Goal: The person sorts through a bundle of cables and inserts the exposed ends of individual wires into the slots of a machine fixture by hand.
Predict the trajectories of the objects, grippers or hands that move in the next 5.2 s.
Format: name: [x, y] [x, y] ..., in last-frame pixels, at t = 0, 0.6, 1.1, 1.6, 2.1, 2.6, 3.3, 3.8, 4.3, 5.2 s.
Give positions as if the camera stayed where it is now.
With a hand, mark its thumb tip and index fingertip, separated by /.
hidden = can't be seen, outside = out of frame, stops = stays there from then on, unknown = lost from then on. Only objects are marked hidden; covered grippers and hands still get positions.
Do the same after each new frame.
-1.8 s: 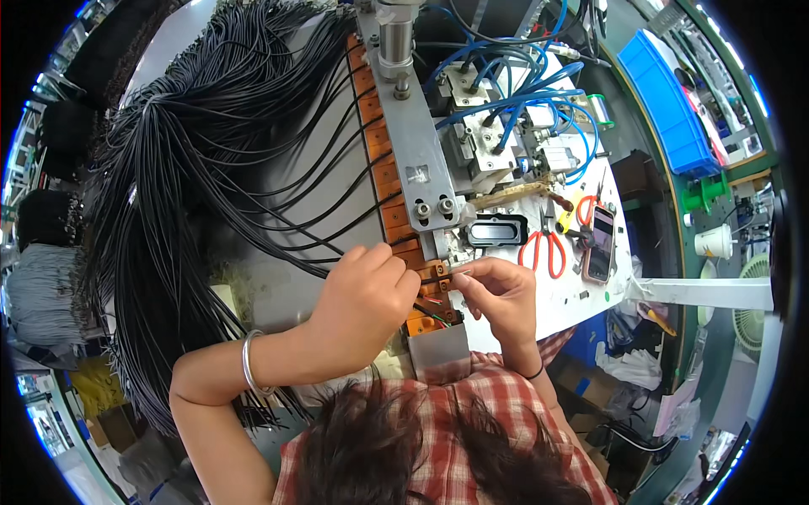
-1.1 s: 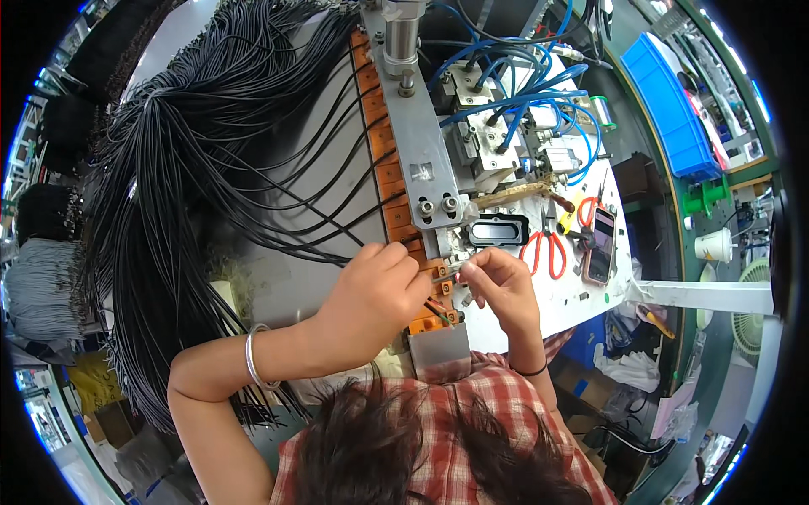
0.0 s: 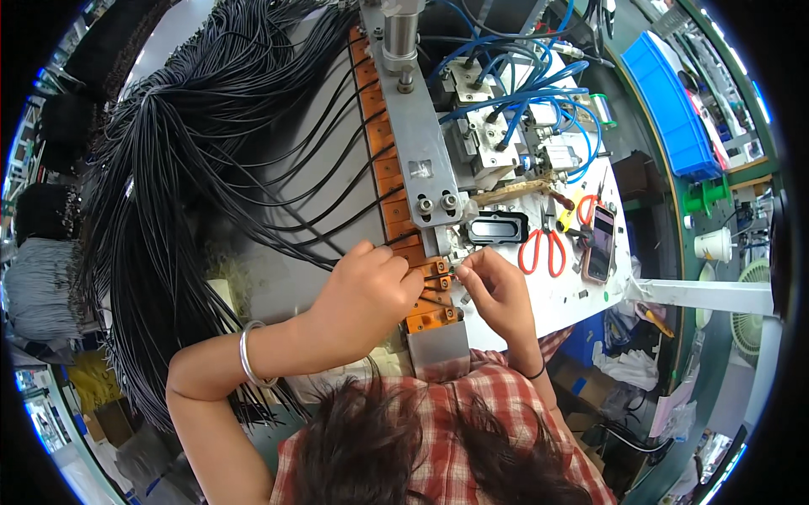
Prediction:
bunch of black cables: [310, 256] [309, 254] [315, 247] [313, 247] [312, 251] [310, 256] [326, 261] [313, 277] [361, 263] [361, 263]
bunch of black cables: hidden hidden hidden hidden hidden hidden hidden hidden [201, 306] [286, 294]
left hand: [389, 298]/[399, 287] [398, 291]/[407, 284] [398, 297]/[406, 292] [402, 293]/[401, 290] [393, 299]/[405, 291] [411, 298]/[411, 290] [404, 306]/[412, 298] [392, 300]/[402, 291] [168, 216]/[174, 199] [297, 282]/[298, 280]
right hand: [458, 274]/[462, 274] [457, 286]/[453, 280] [458, 267]/[461, 272] [460, 262]/[464, 271] [464, 258]/[465, 269] [463, 272]/[462, 271] [460, 277]/[464, 281] [452, 267]/[452, 268] [488, 262]/[486, 265] [486, 288]/[482, 290]

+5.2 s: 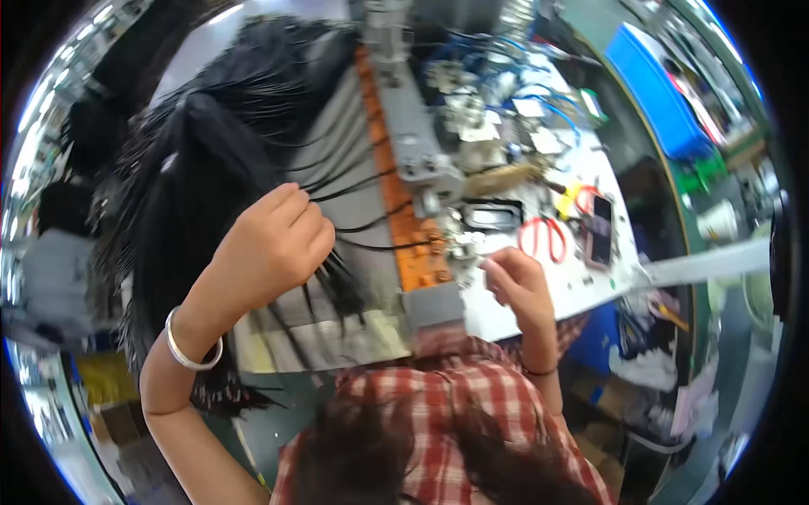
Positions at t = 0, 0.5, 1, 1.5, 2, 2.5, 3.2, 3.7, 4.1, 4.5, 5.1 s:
bunch of black cables: [297, 234] [319, 196] [312, 204] [320, 212] [324, 218] [322, 217] [326, 210] [327, 209] [331, 208] [334, 209] [326, 212]
left hand: [309, 238]/[309, 234] [386, 240]/[416, 215] [391, 258]/[401, 236] [397, 265]/[401, 254] [392, 275]/[403, 259] [389, 272]/[409, 243] [386, 271]/[410, 243] [389, 274]/[413, 247] [398, 266]/[411, 249] [401, 265]/[404, 253] [401, 266]/[405, 256]
right hand: [488, 265]/[484, 268] [481, 239]/[477, 236] [456, 240]/[455, 227] [454, 253]/[455, 250] [455, 244]/[458, 251] [450, 254]/[452, 246] [455, 253]/[449, 248] [454, 260]/[453, 259] [457, 242]/[460, 248] [456, 246]/[458, 246] [461, 248]/[461, 241]

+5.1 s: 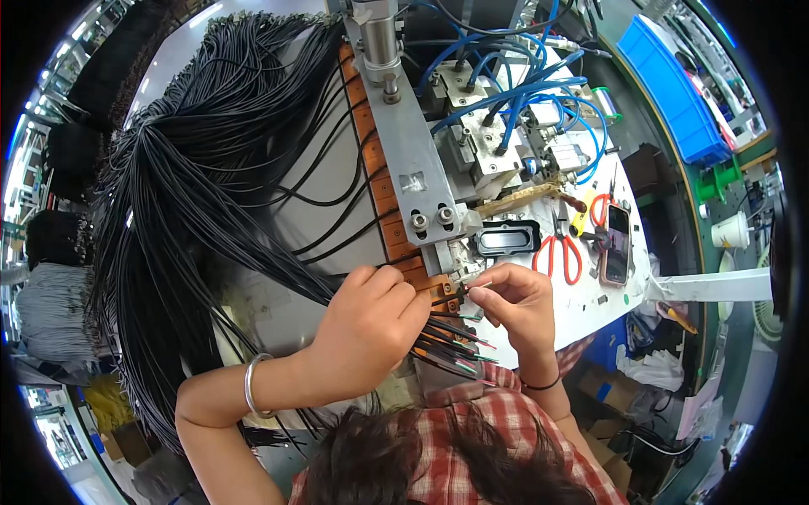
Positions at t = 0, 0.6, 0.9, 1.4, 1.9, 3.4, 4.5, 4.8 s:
left hand: [406, 323]/[410, 314] [394, 333]/[419, 313] [404, 322]/[403, 319] [396, 322]/[406, 316] [398, 321]/[413, 304] [403, 321]/[409, 309] [399, 328]/[401, 325] [404, 332]/[403, 329]
right hand: [471, 294]/[472, 286] [471, 297]/[475, 294] [468, 283]/[470, 291] [465, 284]/[471, 291] [465, 292]/[467, 288] [463, 288]/[469, 288] [464, 295]/[463, 287] [461, 321]/[458, 313]

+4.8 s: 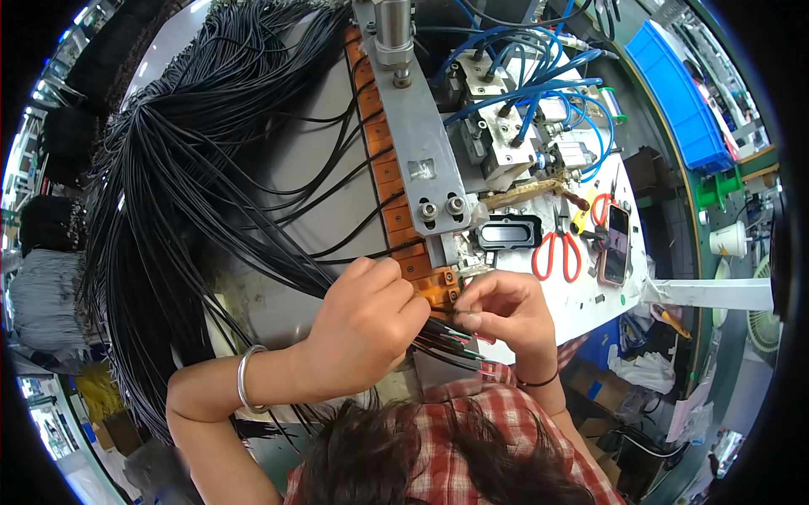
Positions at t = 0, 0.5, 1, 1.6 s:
bunch of black cables: [308, 278] [311, 279] [315, 280] [313, 343]
left hand: [404, 325]/[403, 322] [393, 323]/[422, 297] [400, 329]/[415, 308] [335, 29]/[309, 19]
right hand: [463, 315]/[460, 307] [470, 276]/[474, 285] [471, 277]/[474, 277] [382, 399]/[368, 383]

